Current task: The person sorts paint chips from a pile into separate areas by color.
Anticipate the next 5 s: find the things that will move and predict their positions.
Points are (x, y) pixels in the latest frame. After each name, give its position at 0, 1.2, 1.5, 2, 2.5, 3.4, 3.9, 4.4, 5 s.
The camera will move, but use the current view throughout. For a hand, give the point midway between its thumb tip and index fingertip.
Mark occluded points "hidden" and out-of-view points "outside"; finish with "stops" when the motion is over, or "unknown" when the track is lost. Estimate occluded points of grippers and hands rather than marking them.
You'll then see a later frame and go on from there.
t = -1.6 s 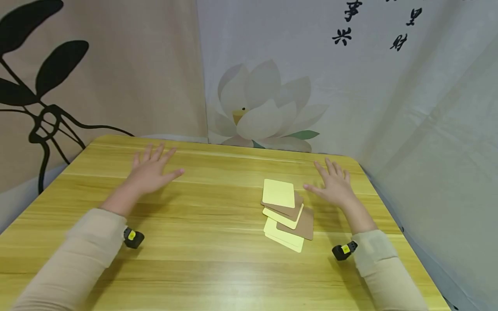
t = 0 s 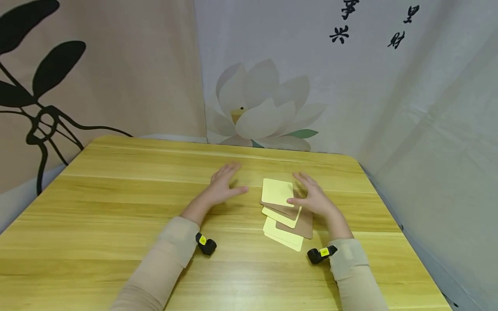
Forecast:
yellow paint chip: (278, 192) (278, 192) (277, 192) (276, 192) (273, 193) (244, 188) (230, 189) stops
left hand: (240, 176) (265, 187) (266, 190) (266, 191) (263, 192) (234, 190) (221, 190) stops
right hand: (285, 186) (280, 193) (279, 193) (278, 193) (275, 193) (246, 190) (233, 190) stops

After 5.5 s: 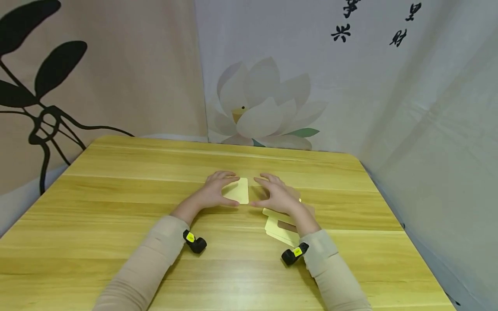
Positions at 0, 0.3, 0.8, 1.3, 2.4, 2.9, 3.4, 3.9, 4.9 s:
brown paint chip: (293, 193) (293, 193) (293, 193) (293, 193) (282, 197) (281, 196) (275, 201) (262, 210) (237, 223)
left hand: (235, 190) (243, 191) (257, 191) (263, 190) (266, 196) (267, 196) (261, 201) (250, 209) (226, 225)
right hand: (248, 190) (257, 191) (272, 194) (280, 195) (282, 198) (282, 197) (277, 202) (266, 209) (242, 225)

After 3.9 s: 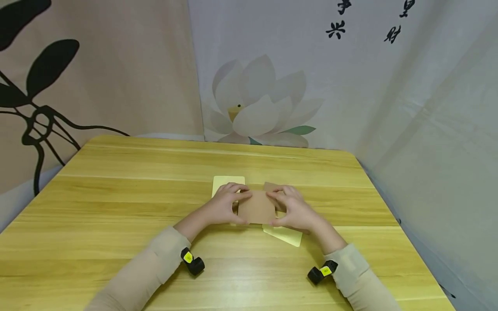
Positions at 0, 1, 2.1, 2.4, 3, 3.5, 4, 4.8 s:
brown paint chip: (257, 207) (231, 221) (227, 225) stops
brown paint chip: (273, 187) (273, 187) (273, 187) (273, 187) (273, 187) (273, 187) (273, 187) (279, 196)
left hand: (247, 207) (222, 223) (218, 224) (221, 220) (238, 207) (256, 201) (264, 196) (267, 198)
right hand: (262, 207) (239, 223) (235, 224) (242, 219) (263, 207) (274, 200) (278, 198) (279, 199)

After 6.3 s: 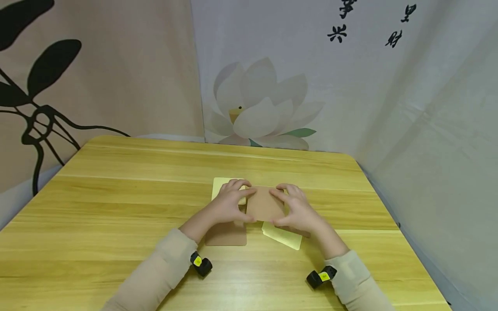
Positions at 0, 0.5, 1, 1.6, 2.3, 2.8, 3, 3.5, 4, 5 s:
brown paint chip: (265, 204) (253, 210) (239, 217) (228, 225) (227, 228) stops
left hand: (252, 204) (240, 210) (227, 216) (215, 224) (214, 227) (219, 221) (225, 218) (245, 214) (262, 210) (269, 205)
right hand: (265, 205) (252, 212) (239, 217) (228, 225) (226, 227) (231, 224) (238, 222) (261, 216) (277, 211) (284, 211)

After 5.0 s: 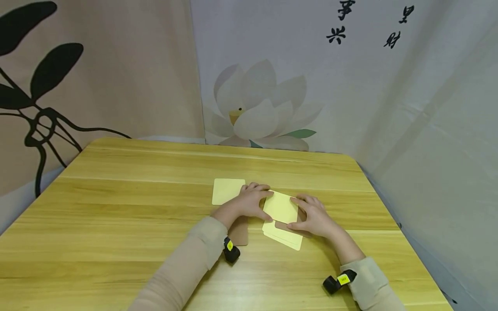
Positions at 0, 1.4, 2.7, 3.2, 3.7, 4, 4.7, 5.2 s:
yellow paint chip: (280, 207) (262, 202) (229, 192) stops
left hand: (269, 206) (250, 201) (218, 193) (217, 192) (217, 192) (219, 192) (233, 200) (249, 209)
right hand: (284, 211) (266, 205) (233, 193) stops

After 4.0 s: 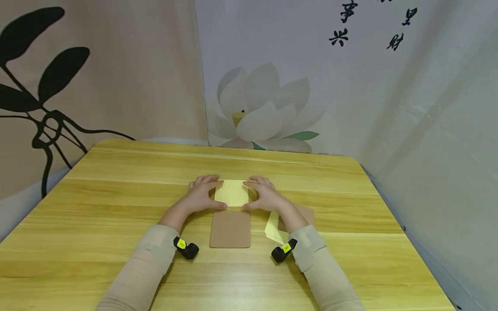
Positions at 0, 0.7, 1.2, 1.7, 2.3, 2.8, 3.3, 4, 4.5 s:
brown paint chip: (305, 215) (305, 215) (305, 215) (305, 215) (305, 215) (297, 223) (299, 225) stops
left hand: (221, 193) (235, 201) (252, 210) (269, 215) (283, 217) (285, 219) (284, 219) stops

